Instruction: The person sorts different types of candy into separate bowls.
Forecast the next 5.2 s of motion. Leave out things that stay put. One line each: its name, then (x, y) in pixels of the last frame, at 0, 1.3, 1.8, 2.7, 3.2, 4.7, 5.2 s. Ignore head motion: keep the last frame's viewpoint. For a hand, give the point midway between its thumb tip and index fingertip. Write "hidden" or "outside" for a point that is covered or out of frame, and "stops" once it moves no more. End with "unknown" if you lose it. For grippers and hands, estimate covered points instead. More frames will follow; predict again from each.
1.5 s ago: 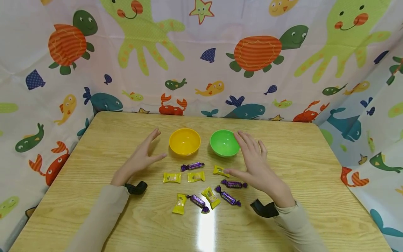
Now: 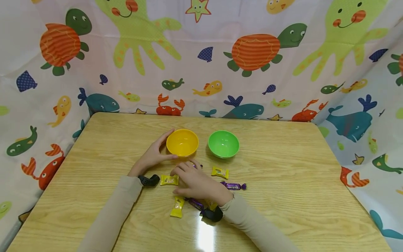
yellow wrapped candy: (169, 180) (168, 179) (170, 181) (173, 180) (177, 161) (177, 144) (180, 146)
right hand: (174, 183) (174, 184) (178, 185) (181, 183) (185, 164) (184, 147) (183, 141)

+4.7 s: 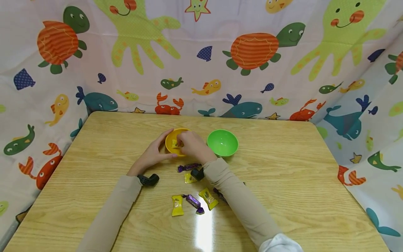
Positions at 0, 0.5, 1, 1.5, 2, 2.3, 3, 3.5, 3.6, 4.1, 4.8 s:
yellow wrapped candy: (191, 178) (191, 178) (191, 178) (191, 178) (192, 178) (191, 179) (191, 180) (190, 170) (190, 165) (186, 145) (179, 149)
right hand: (183, 146) (182, 140) (192, 147) (195, 164) (195, 178) (196, 178) (196, 179) (194, 170) (194, 166) (187, 146) (185, 150)

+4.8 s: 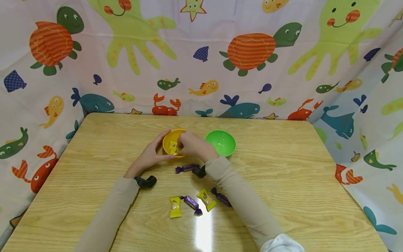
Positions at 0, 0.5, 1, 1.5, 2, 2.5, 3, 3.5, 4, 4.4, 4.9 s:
yellow wrapped candy: (207, 200) (207, 200) (207, 200) (206, 199) (202, 197) (198, 191) (198, 192) (194, 171) (182, 144) (177, 144) (178, 146)
right hand: (182, 151) (184, 149) (199, 164) (209, 194) (213, 197) (207, 192) (208, 192) (199, 172) (187, 147) (182, 145) (183, 145)

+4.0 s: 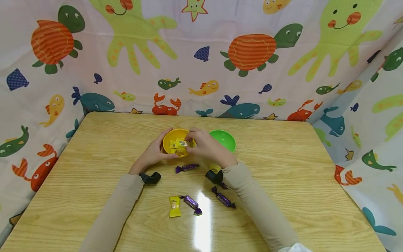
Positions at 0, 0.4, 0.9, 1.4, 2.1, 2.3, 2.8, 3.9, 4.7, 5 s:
yellow wrapped candy: (215, 169) (215, 169) (215, 169) (215, 169) (215, 169) (215, 169) (215, 171) (214, 172) (205, 158) (193, 148)
right hand: (187, 146) (183, 145) (183, 145) (190, 141) (216, 159) (220, 166) (218, 173) (219, 173) (208, 159) (197, 150)

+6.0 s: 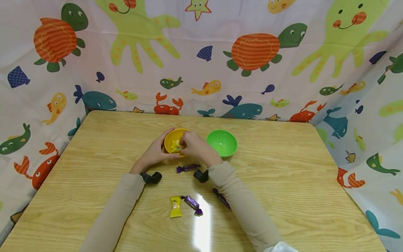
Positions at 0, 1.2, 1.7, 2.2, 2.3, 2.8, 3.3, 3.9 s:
yellow wrapped candy: (176, 206) (176, 206) (176, 206) (174, 211) (173, 212) (170, 214) (166, 210) (166, 181)
purple wrapped candy: (192, 203) (192, 203) (192, 203) hidden hidden hidden (196, 212) (195, 211)
right hand: (183, 150) (174, 182) (176, 199) (176, 205) (176, 206) (176, 209) (172, 207) (173, 179)

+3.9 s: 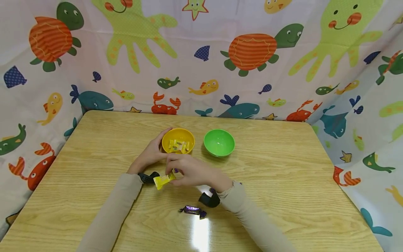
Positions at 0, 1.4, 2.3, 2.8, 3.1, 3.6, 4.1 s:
yellow wrapped candy: (164, 181) (178, 142) stops
left hand: (176, 141) (177, 141) (176, 140) (176, 141) (176, 140) (171, 131) (180, 126)
right hand: (171, 179) (183, 143) (189, 142) (194, 159) (192, 164) (191, 168) (195, 171)

